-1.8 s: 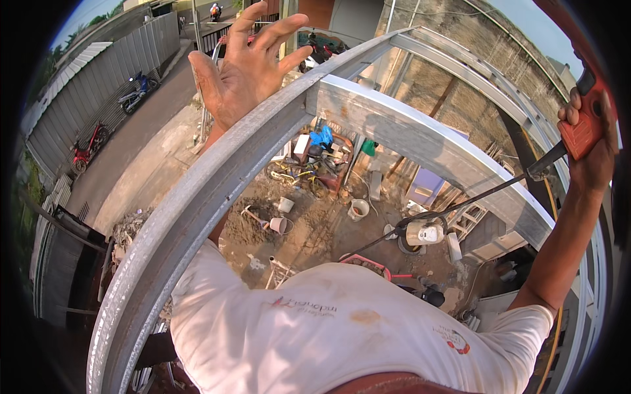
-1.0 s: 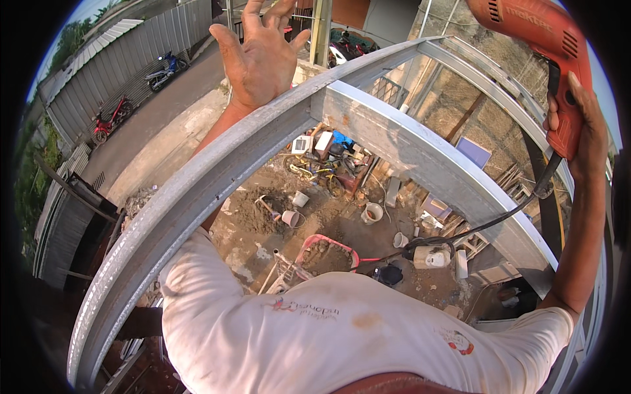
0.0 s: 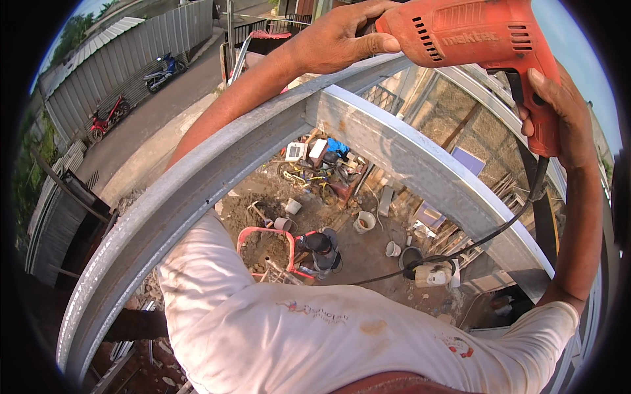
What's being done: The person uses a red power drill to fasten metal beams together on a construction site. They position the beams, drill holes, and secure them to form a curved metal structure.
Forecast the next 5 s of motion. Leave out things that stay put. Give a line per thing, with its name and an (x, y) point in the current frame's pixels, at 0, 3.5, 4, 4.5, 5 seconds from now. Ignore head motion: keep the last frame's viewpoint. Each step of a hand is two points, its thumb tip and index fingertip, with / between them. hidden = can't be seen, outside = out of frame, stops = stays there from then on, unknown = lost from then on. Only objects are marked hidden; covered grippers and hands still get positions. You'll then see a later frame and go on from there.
red corded power drill: (478, 37) outside outside (306, 17) (304, 16)
left hand: (399, 44)/(409, 10) outside outside outside outside

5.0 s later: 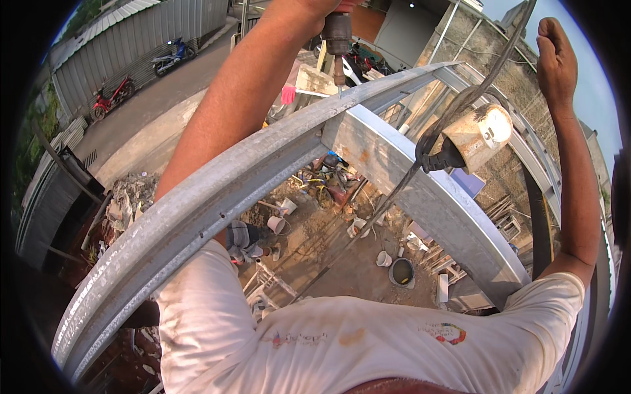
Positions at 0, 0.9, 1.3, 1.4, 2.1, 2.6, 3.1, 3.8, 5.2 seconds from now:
red corded power drill: (338, 20) (346, 26) (348, 30) (345, 27) (348, 28) (355, 8) (355, 8) (343, 39) outside
right hand: (517, 40)/(519, 37) (353, 84)/(352, 85) (364, 40)/(355, 58) (373, 20)/(350, 46) (320, 88)/(345, 81) outside outside (353, 78)/(351, 96) outside

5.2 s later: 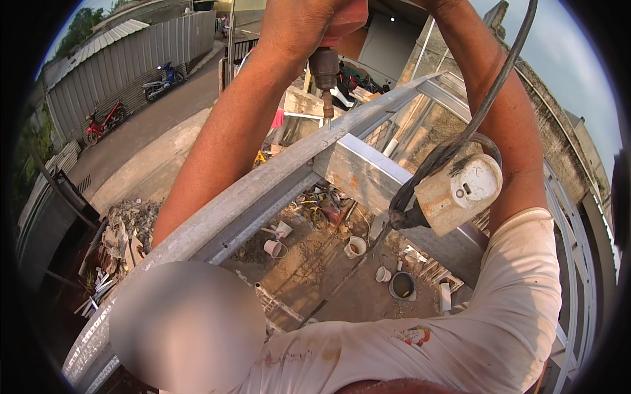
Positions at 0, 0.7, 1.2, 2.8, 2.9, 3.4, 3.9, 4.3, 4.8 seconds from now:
red corded power drill: (340, 22) (316, 52) (315, 56) (290, 47) (247, 46) (104, 82) (101, 80) (111, 79) (259, 300)
left hand: outside outside outside outside outside (108, 84)/(111, 69) (117, 103)/(132, 71) (130, 122)/(127, 59) (241, 292)/(254, 298)

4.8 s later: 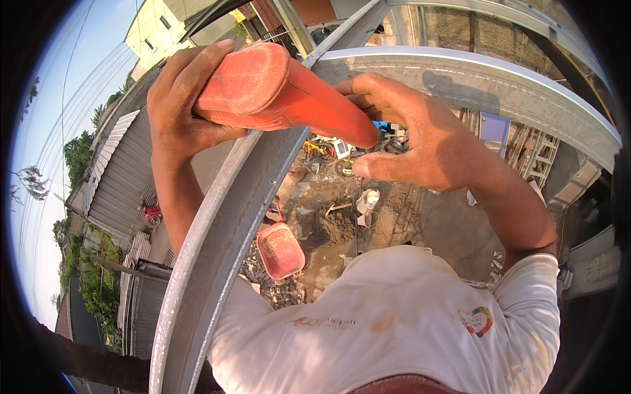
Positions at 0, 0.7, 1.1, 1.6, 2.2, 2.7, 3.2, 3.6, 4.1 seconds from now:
red corded power drill: (266, 94) (416, 153) (446, 200) (398, 194) (372, 198) (377, 220) (340, 248) (338, 269) (316, 292)
left hand: (257, 118)/(234, 45) (119, 271)/(134, 203) (121, 250)/(188, 247) (184, 229)/(204, 196) (140, 271)/(133, 284) (153, 266)/(140, 285) (158, 258)/(143, 274) (124, 346)/(136, 353) (128, 310)/(144, 341)
right hand: (359, 166)/(343, 102) (415, 204)/(418, 174) (453, 232)/(455, 212) (419, 217)/(415, 211) (401, 211)/(390, 201) (405, 228)/(391, 221) (373, 253)/(360, 248) (368, 270)/(357, 267) (349, 288)/(335, 287)

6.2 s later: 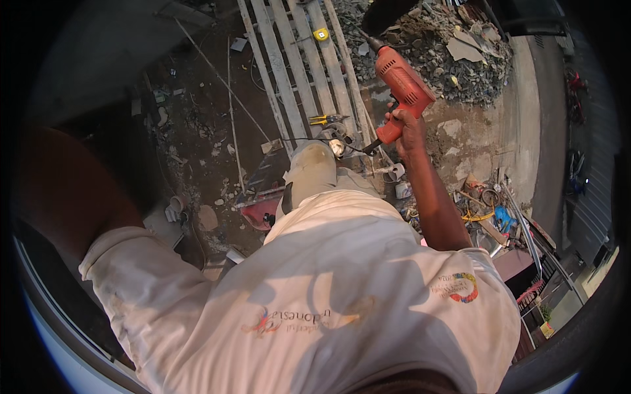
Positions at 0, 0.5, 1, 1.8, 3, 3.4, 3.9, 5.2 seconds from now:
red corded power drill: (402, 87) (408, 43) (419, 9) (349, 12) (314, 22) stops
claw hammer with orange and black handle: outside outside outside outside outside outside outside (375, 96)
yellow-handled tin snips: (325, 119) (325, 119) (325, 119) (325, 119) (325, 119) (326, 135) (327, 95) (326, 82)
right hand: (397, 112)/(398, 101) (396, 72)/(397, 58) (401, 29)/(402, 18) (341, 17)/(342, 18) (302, 74)/(313, 79) (317, 129)/(325, 141) (316, 95)/(328, 99) (368, 130)/(371, 122)

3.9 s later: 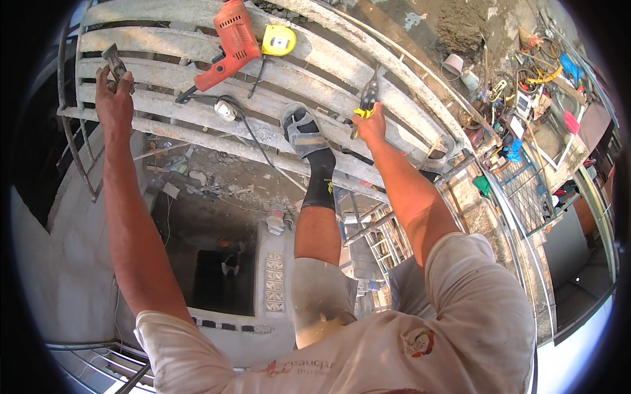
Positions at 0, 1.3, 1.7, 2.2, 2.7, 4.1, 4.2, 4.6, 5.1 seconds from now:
claw hammer with orange and black handle: (113, 74) (515, 275) (522, 302) (497, 343) outside hidden hidden hidden hidden
yellow-handled tin snips: (367, 103) (367, 119) stops
left hand: (127, 74)/(113, 67) (348, 247)/(336, 243) (363, 254)/(346, 253) (372, 262)/(360, 260) (376, 319)/(368, 324) unknown
right hand: (354, 118)/(373, 108) (488, 212)/(489, 188) (498, 208)/(499, 183) (494, 236)/(493, 216) (494, 306)/(497, 290) unknown

